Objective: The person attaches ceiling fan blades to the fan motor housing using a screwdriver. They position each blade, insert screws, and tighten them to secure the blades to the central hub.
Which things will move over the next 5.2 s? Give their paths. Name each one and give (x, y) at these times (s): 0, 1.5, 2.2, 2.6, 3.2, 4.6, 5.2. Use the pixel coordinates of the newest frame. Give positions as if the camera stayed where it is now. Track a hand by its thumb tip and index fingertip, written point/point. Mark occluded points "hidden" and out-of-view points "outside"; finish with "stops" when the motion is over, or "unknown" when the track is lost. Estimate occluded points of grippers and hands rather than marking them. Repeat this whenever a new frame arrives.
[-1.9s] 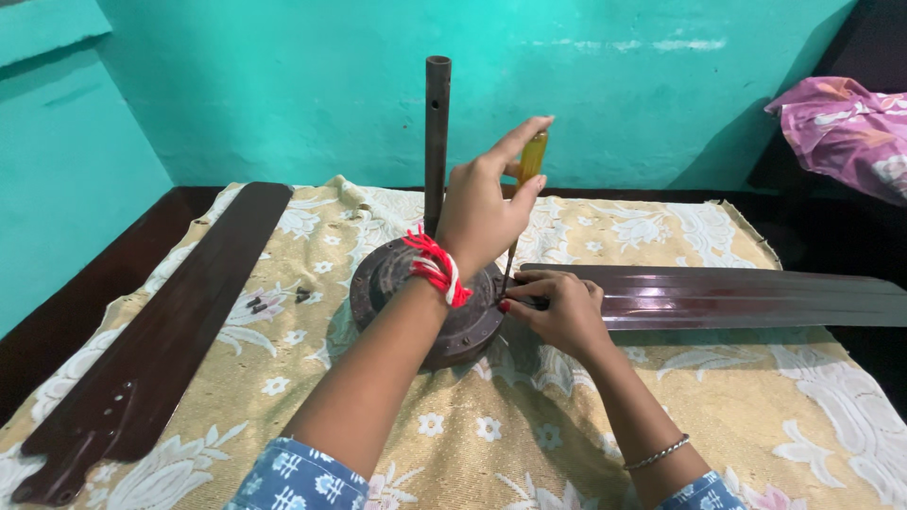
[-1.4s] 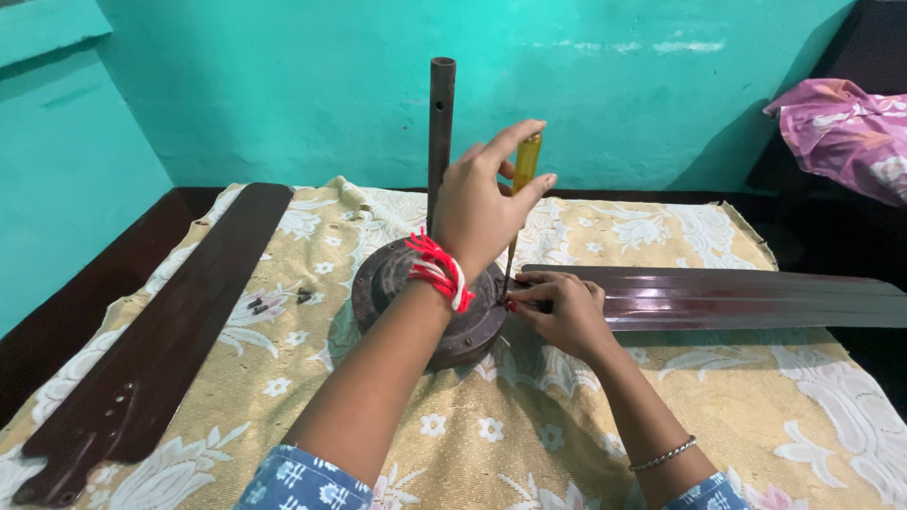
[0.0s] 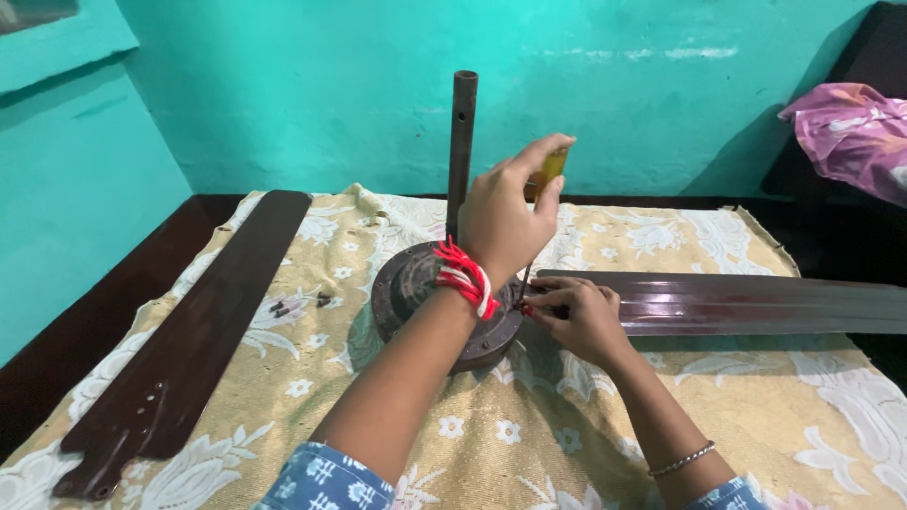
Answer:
left hand: (565, 177)/(572, 133) (569, 175)/(574, 121) (578, 186)/(586, 122) (588, 182)/(596, 127) (569, 201)/(562, 142) (571, 195)/(577, 128) (556, 195)/(552, 132)
right hand: (535, 315)/(525, 304) (535, 317)/(525, 304) (533, 315)/(525, 304) (533, 315)/(525, 304) (535, 316)/(524, 304) (533, 315)/(524, 304) (581, 320)/(560, 282)

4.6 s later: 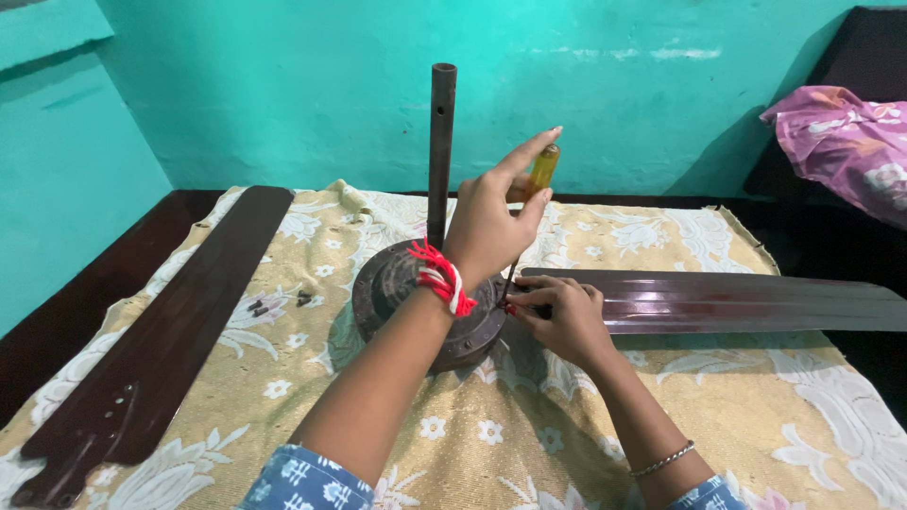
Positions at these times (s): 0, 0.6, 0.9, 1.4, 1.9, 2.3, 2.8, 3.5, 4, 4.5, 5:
yellow-handled screwdriver: (530, 213) (520, 206) (526, 204) (512, 212) (512, 214) (511, 215) (507, 198) (531, 208) (483, 216) (417, 302) (423, 378)
dark brown fan blade: (711, 302) (712, 293) (709, 276) (715, 304) (715, 302) (733, 317) (715, 292) (729, 298) (731, 301) (750, 317) (710, 318)
left hand: (553, 194)/(558, 126) (538, 194)/(534, 130) (559, 192)/(549, 129) (529, 185)/(530, 129) (534, 201)/(531, 140) (523, 203)/(522, 142) (527, 140)/(526, 164) (555, 165)/(556, 195) (510, 168)/(498, 210) (332, 237)/(360, 255) (339, 336)/(325, 309)
right hand: (517, 314)/(509, 304) (565, 318)/(544, 280) (569, 309)/(544, 281) (570, 323)/(545, 288) (558, 327)/(546, 280) (579, 334)/(634, 273) (590, 292)/(586, 295) (564, 304)/(562, 299) (571, 301)/(555, 300) (612, 304)/(655, 295) (559, 342)/(642, 330)

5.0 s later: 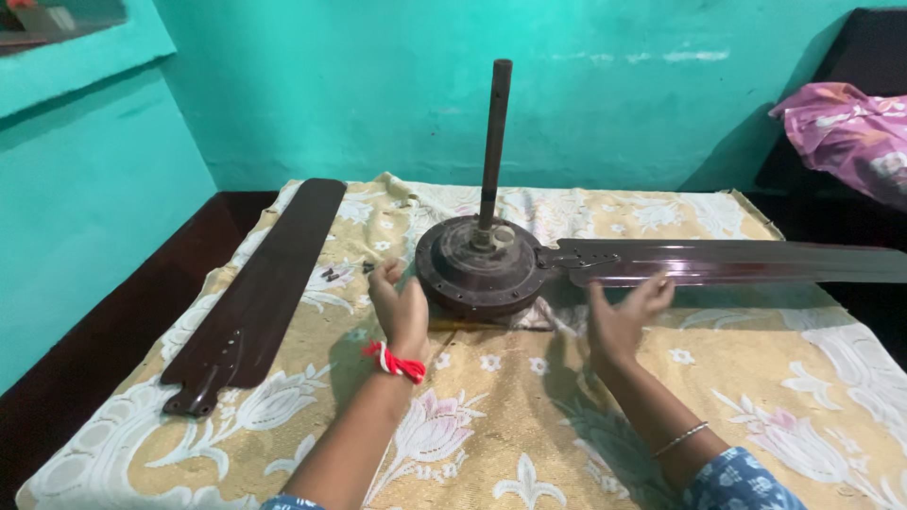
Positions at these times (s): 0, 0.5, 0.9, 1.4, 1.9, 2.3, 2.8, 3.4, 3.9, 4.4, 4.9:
dark brown fan blade: (723, 261) (708, 207) (655, 201) (617, 186) (545, 157) (495, 147) (454, 153) (437, 153) stops
left hand: (410, 284)/(397, 263) (422, 266)/(432, 260) (422, 261)/(435, 261) (423, 262)/(434, 271) (426, 260)/(431, 276) (434, 263)/(423, 290) (433, 263)/(431, 281) (441, 269)/(437, 284) (382, 240)/(378, 240) (290, 272)/(265, 267) (296, 291)/(255, 275)
right hand: (593, 289)/(665, 277) (609, 253)/(657, 241) (598, 248)/(594, 234) (555, 270)/(537, 284) (550, 254)/(541, 268) (551, 254)/(546, 266) (555, 256)/(548, 263) (559, 253)/(553, 269) (467, 248)/(458, 230) (364, 267)/(356, 249) (295, 303)/(291, 277)

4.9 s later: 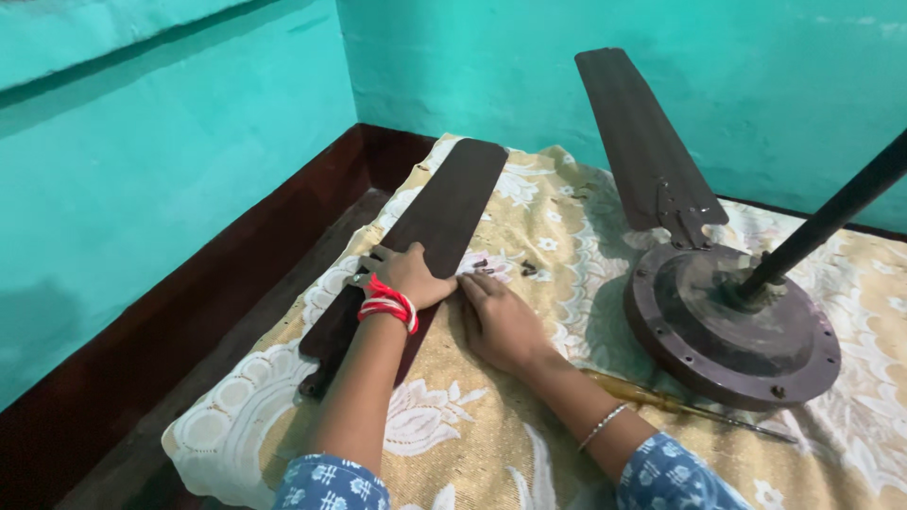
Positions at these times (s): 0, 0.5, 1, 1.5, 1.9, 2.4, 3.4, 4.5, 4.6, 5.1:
dark brown fan blade: (417, 255) (415, 259) (414, 251) (520, 108) (835, 31) outside outside outside outside outside
left hand: (458, 285)/(415, 250) (453, 289)/(387, 235) (449, 290)/(393, 240) (539, 240)/(453, 152) (827, 267)/(740, 54) outside outside (891, 338)/(873, 337) (887, 341)/(871, 338) (865, 346)/(856, 345)
right hand: (462, 306)/(463, 272) (474, 316)/(468, 294) (484, 328)/(475, 296) (591, 267)/(569, 196) (849, 233)/(864, 114) outside outside outside outside outside

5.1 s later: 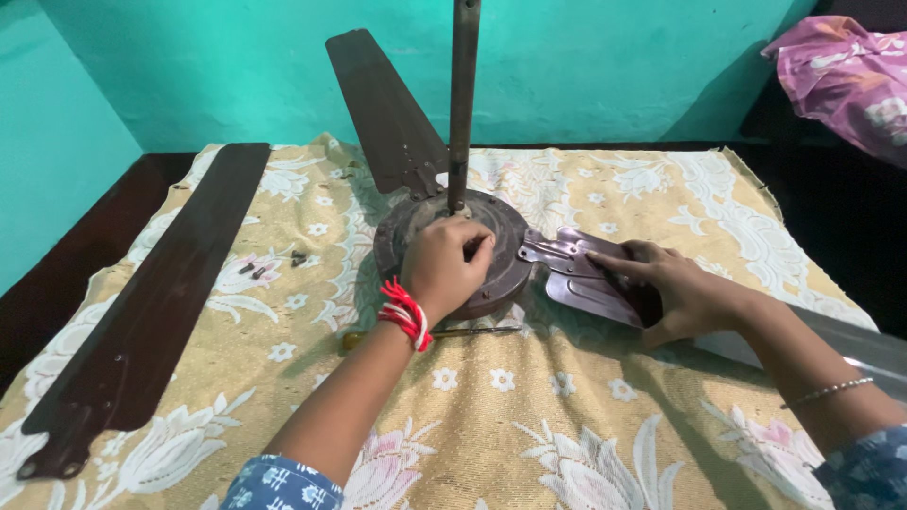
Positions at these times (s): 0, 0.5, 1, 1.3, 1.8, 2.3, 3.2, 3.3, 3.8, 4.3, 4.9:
dark brown fan blade: (726, 320) (707, 303) (654, 286) (654, 286) (654, 286) (654, 286) (654, 286) (754, 321) (758, 321) (742, 302) (728, 283)
small dark screw: (298, 256) (298, 256) (298, 256) (298, 256) (284, 256) (286, 230) (591, 232) (614, 237) (625, 248) (599, 232) (545, 232)
left hand: (490, 238)/(489, 239) (484, 236)/(481, 235) (321, 207)/(310, 199) (242, 239)/(234, 248) (240, 247)/(240, 256) (241, 248)/(242, 257) (533, 194)/(503, 147) (563, 208)/(540, 180) (569, 267)/(585, 280) (580, 273)/(603, 284) (565, 266)/(589, 279)
right hand: (636, 354)/(585, 256) (600, 347)/(568, 233) (367, 272)/(343, 224) (315, 257)/(305, 246) (281, 259)/(268, 252) (289, 238)/(276, 229) (596, 233)/(596, 219) (620, 240)/(621, 225) (631, 253)/(635, 242) (605, 233)/(602, 217) (553, 229)/(548, 215)

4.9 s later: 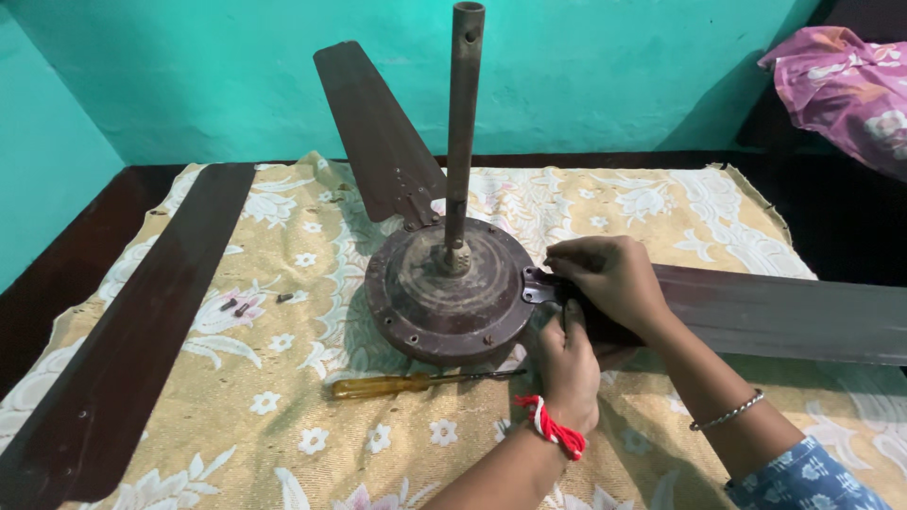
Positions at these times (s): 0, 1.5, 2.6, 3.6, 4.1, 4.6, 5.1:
small dark screw: (548, 264) (532, 268) (535, 265) (538, 270) stops
left hand: (571, 305)/(598, 319) (577, 305)/(601, 305) (524, 272)/(533, 253) (513, 296)/(536, 214) (513, 296)/(525, 215) (524, 290)/(530, 215) (377, 410)/(362, 380)
right hand: (558, 264)/(551, 248) (550, 276)/(534, 266) (546, 280)/(543, 281) (543, 275)/(556, 198) (543, 274)/(577, 216) (544, 275)/(562, 223) (543, 275)/(559, 234)

